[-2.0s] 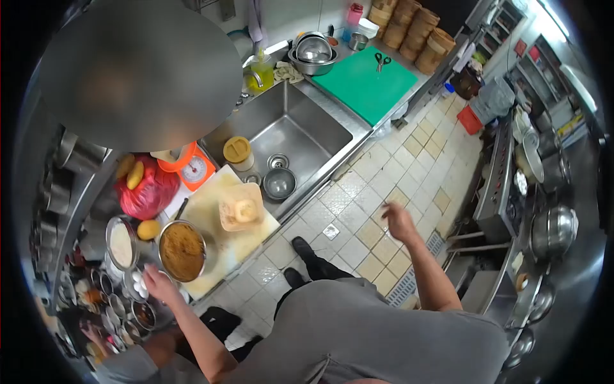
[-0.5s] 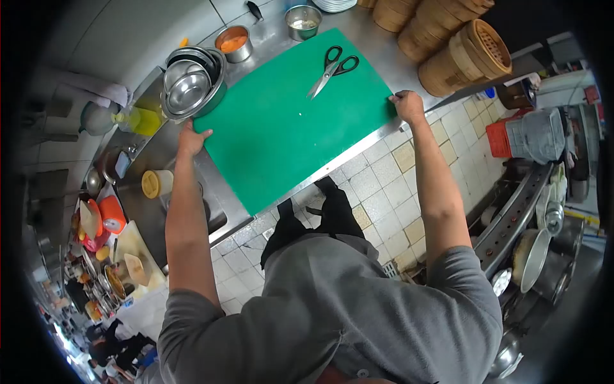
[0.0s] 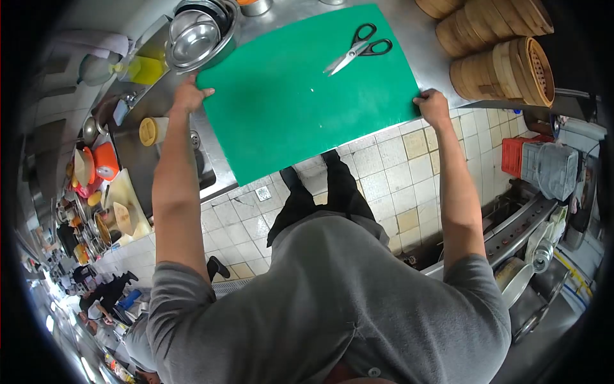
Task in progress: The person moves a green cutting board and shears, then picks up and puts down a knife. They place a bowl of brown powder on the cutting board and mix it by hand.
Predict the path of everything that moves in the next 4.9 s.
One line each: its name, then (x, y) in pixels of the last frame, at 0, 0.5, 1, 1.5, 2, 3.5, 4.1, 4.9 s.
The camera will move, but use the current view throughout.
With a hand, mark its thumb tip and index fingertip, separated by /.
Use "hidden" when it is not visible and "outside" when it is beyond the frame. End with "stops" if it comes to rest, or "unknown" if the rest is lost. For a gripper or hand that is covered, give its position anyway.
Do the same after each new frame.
green cutting board: (307, 94) (305, 91) (296, 100) stops
black-handled kitchen shears: (358, 49) (358, 54) (273, 104) (260, 142) (136, 148) hidden hidden hidden
chef's knife with black handle: outside outside outside outside outside (332, 134) (234, 187) (137, 139)
left hand: (212, 90)/(200, 72) (232, 111)/(212, 99) (285, 109)/(263, 102) (271, 151)/(255, 133) (145, 144)/(127, 145) (152, 232)/(139, 226) (138, 255)/(126, 248) (163, 264)/(153, 260)
right hand: (415, 99)/(423, 97) (362, 43)/(389, 39) (267, 36)/(271, 35) outside outside (355, 160)/(359, 143) (274, 196)/(276, 180) (176, 109)/(171, 107)

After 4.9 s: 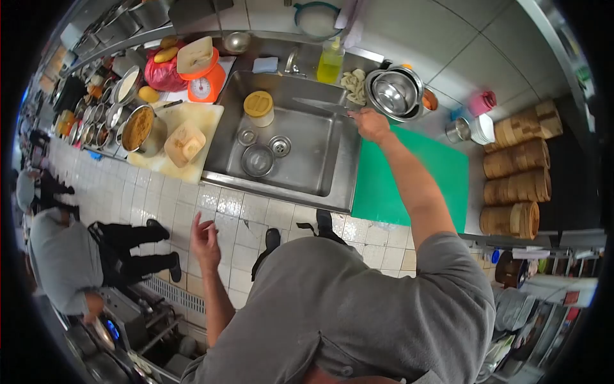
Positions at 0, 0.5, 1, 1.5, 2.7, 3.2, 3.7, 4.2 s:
chef's knife with black handle: (331, 108) (376, 124) (447, 177) (454, 209) (361, 183) (426, 209) (454, 198) (365, 175)
left hand: (212, 226)/(200, 212) (228, 234)/(210, 218) (214, 204)/(201, 186) (268, 164)/(268, 134) (264, 169)/(259, 137) (199, 193)/(189, 166) (181, 220)/(171, 195) (219, 193)/(207, 166)
right hand: (360, 123)/(351, 115) (404, 137)/(392, 132) (447, 206)/(445, 204) (446, 222)/(450, 220) (364, 213)/(369, 203) (419, 225)/(424, 220) (448, 207)/(451, 205) (371, 196)/(375, 185)

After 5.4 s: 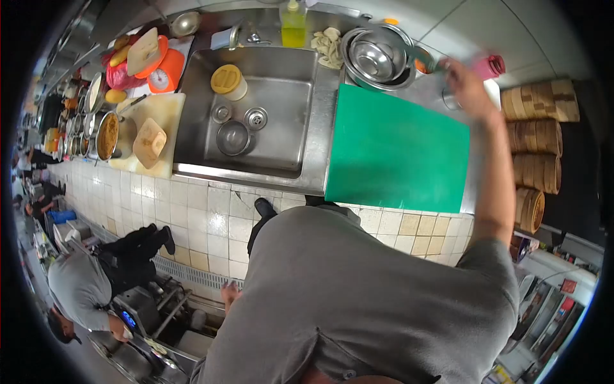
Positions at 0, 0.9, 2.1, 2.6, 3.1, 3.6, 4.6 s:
chef's knife with black handle: (414, 54) (369, 146) (472, 47) (440, 55) stops
steel bowl of brown powder: (110, 135) (110, 135) (110, 135) (110, 135) (110, 135) (110, 135) (342, 164)
left hand: (239, 281)/(231, 272) (201, 253)/(194, 247) (225, 278)/(219, 276) (213, 280)/(219, 277) (104, 180)/(110, 177) (102, 153)/(108, 152) (310, 180)/(313, 175)
right hand: (444, 83)/(439, 68) (394, 162)/(388, 151) (466, 52)/(465, 52) outside outside (283, 149)/(288, 148) (400, 262)/(402, 263)

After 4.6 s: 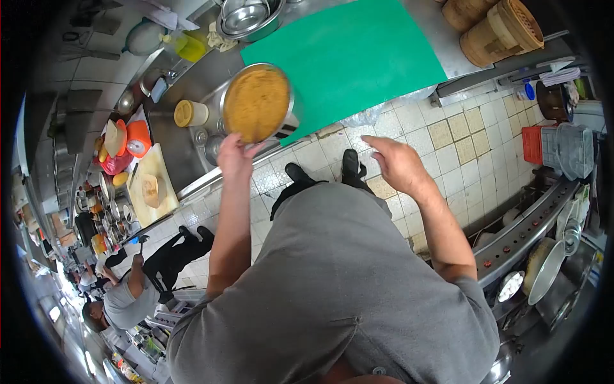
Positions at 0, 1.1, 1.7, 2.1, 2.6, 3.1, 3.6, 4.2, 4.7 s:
steel bowl of brown powder: (257, 104) (305, 85) (305, 85) (305, 86) (318, 80) (311, 79) (299, 82) (293, 81) (299, 78)
metal spoon: (255, 130) (334, 112) (325, 110) (324, 82) (328, 77) (332, 72) hidden hidden hidden
left hand: (236, 134)/(239, 129) (266, 197)/(272, 196) (238, 158)/(248, 159) (281, 53)/(284, 54) (290, 53)/(291, 57) (277, 61)/(280, 65) (258, 76)/(263, 79) (253, 75)/(257, 79) (255, 75)/(258, 81)
right hand: (369, 155)/(376, 157) (339, 210)/(338, 205) (308, 115)/(318, 111) (307, 81)/(312, 79) (321, 80)/(324, 82) (325, 72)/(326, 74) (298, 78)/(301, 80) (296, 74)/(299, 76) (292, 82)/(297, 83)

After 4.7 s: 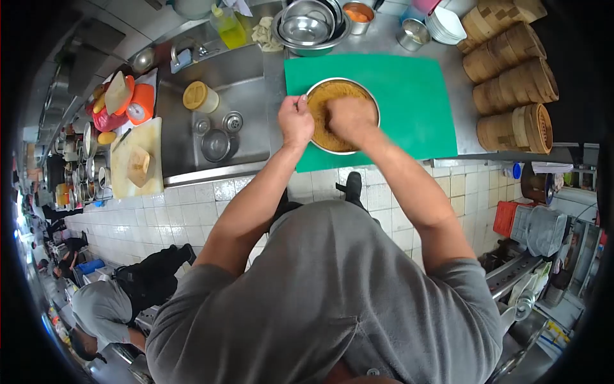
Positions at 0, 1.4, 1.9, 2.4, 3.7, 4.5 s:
steel bowl of brown powder: (342, 116) (339, 115) (330, 112) (338, 113) (348, 115) (346, 114)
left hand: (302, 96)/(302, 102) (307, 88)/(308, 89) (298, 92)/(299, 94) (305, 88)/(306, 92) (317, 93)/(315, 99) (313, 113)/(314, 120)
right hand: (339, 121)/(341, 122) (348, 133)/(349, 135) (351, 115)/(348, 117) (341, 119)/(341, 120) (347, 113)/(346, 112) (343, 108)/(345, 106)

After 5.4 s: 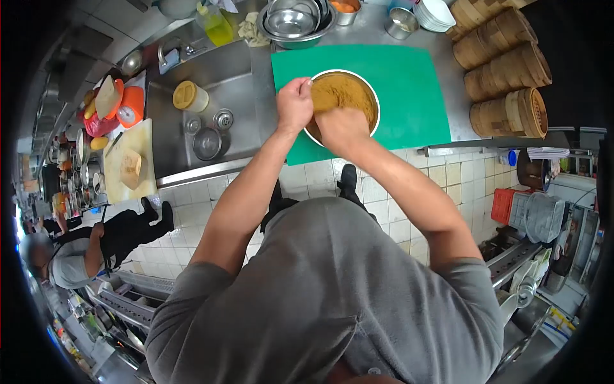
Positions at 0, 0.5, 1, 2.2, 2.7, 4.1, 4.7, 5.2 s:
steel bowl of brown powder: (341, 108) (326, 107) (319, 101) (326, 106) (329, 104) stops
left hand: (306, 81)/(306, 81) (291, 83)/(293, 82) (284, 80)/(286, 82) (292, 85)/(292, 89) (294, 79)/(295, 83) (301, 90)/(300, 94) (307, 75)/(307, 77) (295, 84)/(296, 84)
right hand: (336, 125)/(336, 126) (336, 113)/(337, 116) (336, 102)/(335, 104) (345, 114)/(345, 115) (343, 99)/(342, 100) (336, 110)/(337, 109) (350, 109)/(348, 108) (331, 113)/(330, 114)

